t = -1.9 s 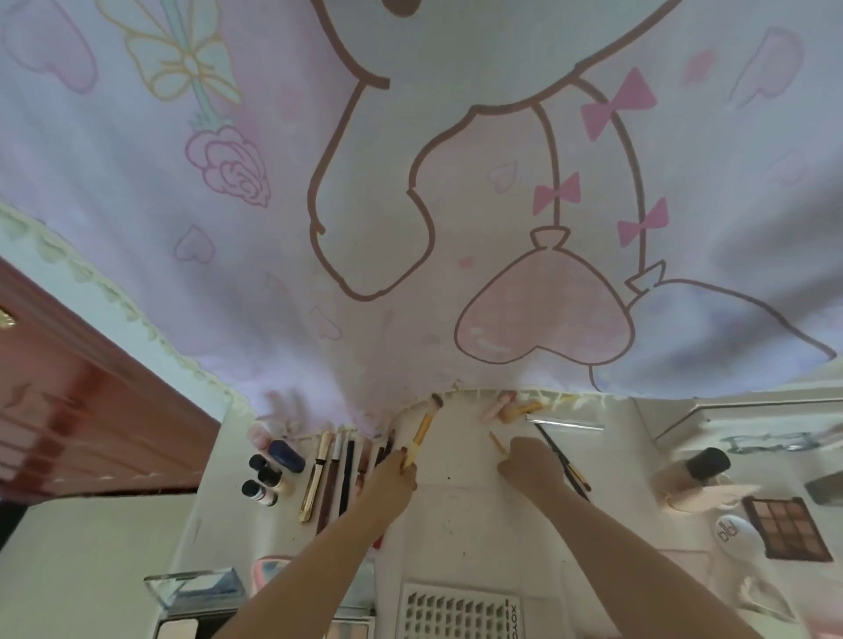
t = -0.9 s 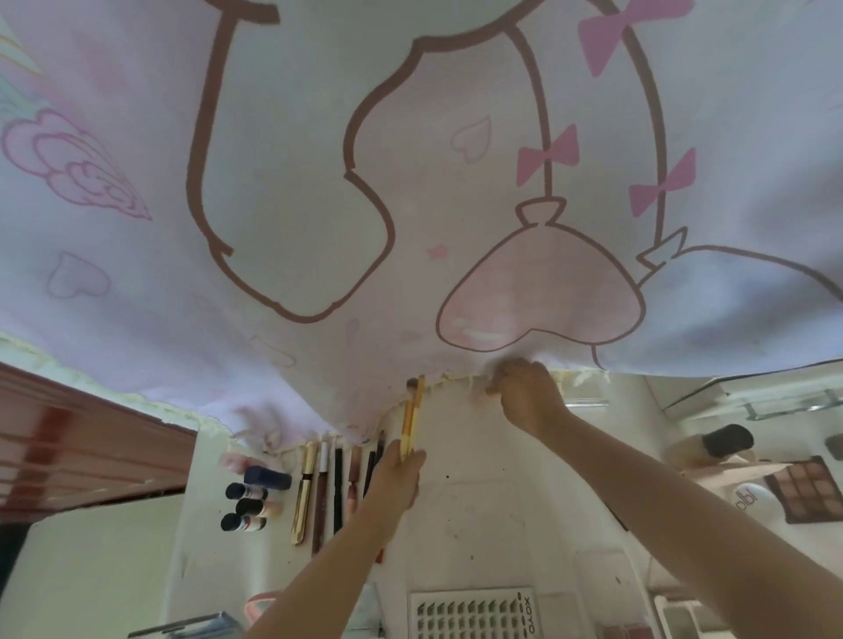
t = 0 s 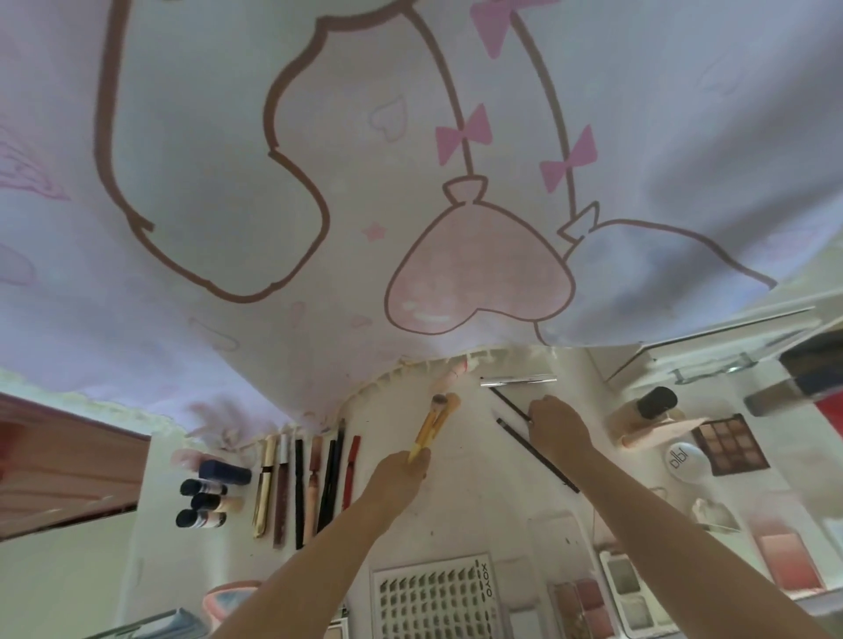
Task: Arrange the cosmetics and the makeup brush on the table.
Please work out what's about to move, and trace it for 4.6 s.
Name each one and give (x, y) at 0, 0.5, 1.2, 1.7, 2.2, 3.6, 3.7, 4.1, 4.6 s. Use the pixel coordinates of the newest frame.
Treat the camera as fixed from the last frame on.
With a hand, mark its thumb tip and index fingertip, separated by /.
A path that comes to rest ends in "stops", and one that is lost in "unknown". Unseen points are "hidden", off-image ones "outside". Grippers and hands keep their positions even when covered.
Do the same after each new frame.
yellow makeup brush with dark bristles: (425, 431) (443, 427) (495, 478) stops
long yellow makeup brush with tan bristles: (436, 427) (453, 422) (484, 465) (481, 473) stops
thin black makeup brush with gold ferrule: (516, 408) (505, 441) (504, 471) stops
black eyeliner pencil: (537, 455) (537, 455) (537, 455) (534, 455) (508, 443) (303, 483) (306, 475) (311, 456) (321, 447)
left hand: (425, 445)/(424, 474) (450, 452)/(460, 465) (483, 492)/(486, 509) (470, 473)/(468, 480) (475, 424)/(474, 407) (293, 469)/(277, 514) (294, 470)/(280, 512) (297, 474)/(284, 510) (302, 473)/(294, 505)
right hand: (537, 417)/(533, 415) (526, 422)/(517, 429) (502, 440)/(491, 438) (542, 459)/(539, 453) (513, 412)/(505, 417) (399, 394)/(387, 397) (396, 395)/(385, 401) (388, 405)/(380, 415) (393, 406)/(383, 417)

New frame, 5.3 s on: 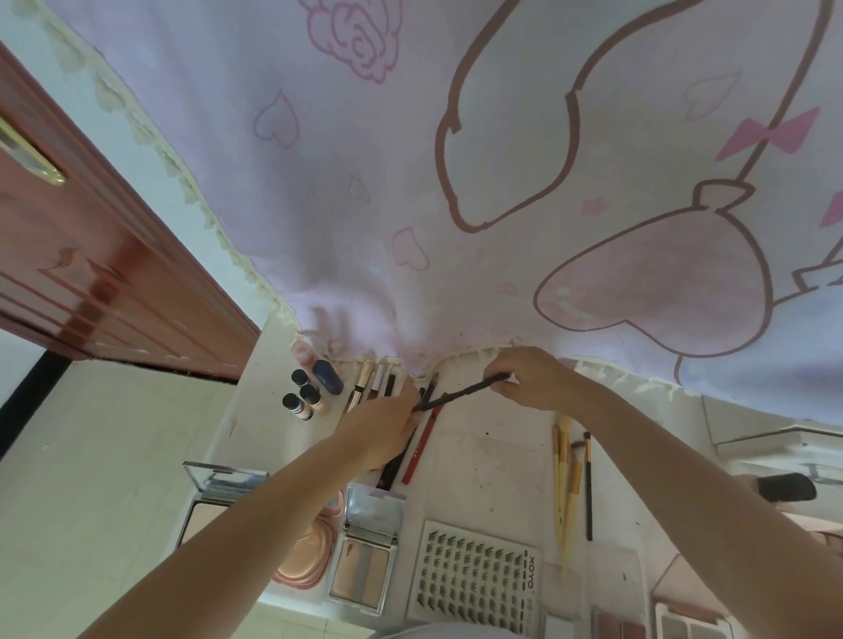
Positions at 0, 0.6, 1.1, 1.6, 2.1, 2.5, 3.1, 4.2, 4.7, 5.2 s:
black eyeliner pencil: (460, 393) (450, 424) (466, 408) (462, 441) stops
pink lip gloss tube: (554, 376) (554, 376) (557, 371) (561, 365) (459, 397) (264, 407) (284, 416) (298, 428) (323, 424) (327, 424)
left hand: (421, 406)/(417, 399) (414, 459)/(416, 454) (472, 425)/(461, 414) (519, 381)/(515, 365) (445, 388)/(457, 401) (254, 394)/(267, 419) (262, 421)/(264, 421) (283, 438)/(299, 427) (262, 416)/(278, 395) (265, 404)/(280, 380)
right hand: (488, 379)/(478, 380) (466, 396)/(450, 393) (552, 388)/(534, 371) (583, 371)/(581, 358) (476, 410)/(483, 416) (518, 399)/(516, 409) (315, 414)/(309, 399) (304, 419)/(313, 412) (310, 415)/(323, 407) (338, 434)/(350, 414)

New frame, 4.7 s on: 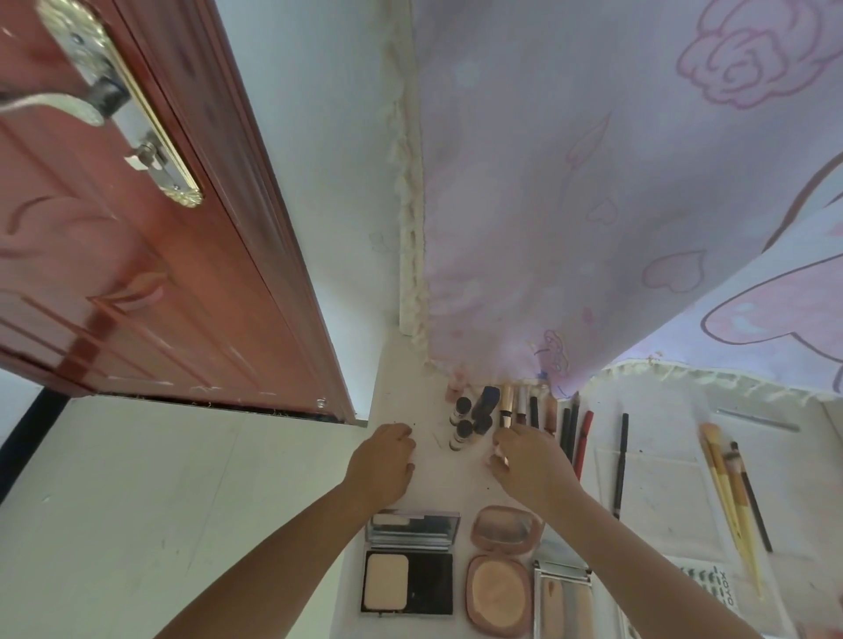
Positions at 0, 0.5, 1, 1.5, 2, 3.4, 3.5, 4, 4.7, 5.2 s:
silver cosmetic pen: (757, 419) (757, 419) (757, 419) (750, 418) (760, 425) outside outside outside outside outside
left hand: (416, 450)/(419, 426) (436, 437)/(437, 411) (674, 479)/(659, 446) (683, 470)/(653, 431) (681, 469)/(650, 434) outside outside outside outside outside
right hand: (486, 446)/(486, 436) (524, 465)/(521, 442) (773, 470)/(768, 454) (758, 429)/(748, 393) (768, 428)/(756, 423) outside outside outside outside outside

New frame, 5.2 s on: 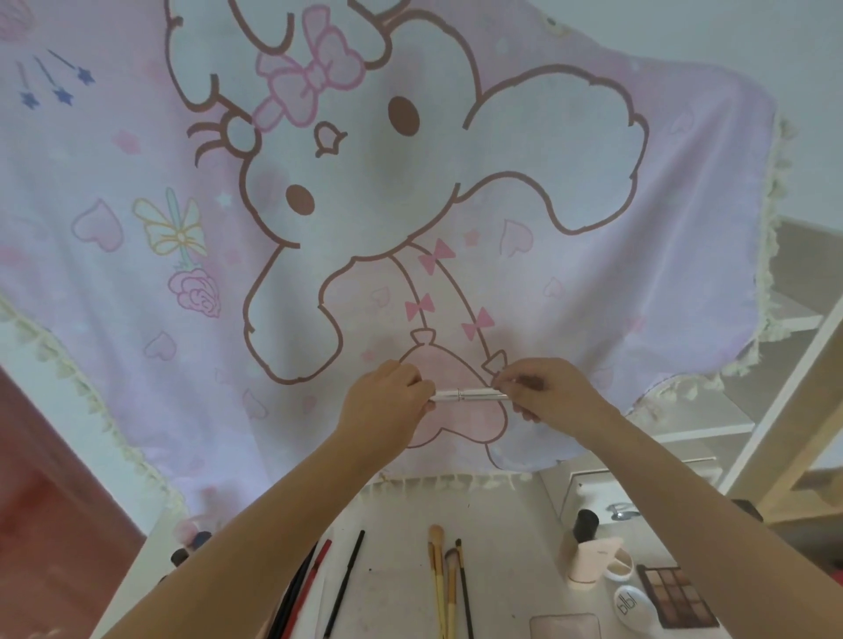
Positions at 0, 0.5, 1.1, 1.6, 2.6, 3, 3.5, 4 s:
silver cosmetic pen: (465, 394) (468, 387) (459, 399) (399, 458) (146, 576) (144, 608) hidden hidden
left hand: (423, 433)/(420, 417) (429, 421)/(426, 404) (424, 433)/(421, 418) (371, 466)/(366, 463) (89, 620)/(100, 599) (96, 627)/(105, 629) (118, 633)/(128, 632) (93, 600)/(107, 589)
right hand: (499, 383)/(489, 391) (496, 391)/(484, 369) (483, 382)/(482, 399) (443, 456)/(436, 440) (165, 551)/(165, 554) (139, 597)/(147, 590) (136, 594)/(158, 585) (182, 574)/(191, 541)

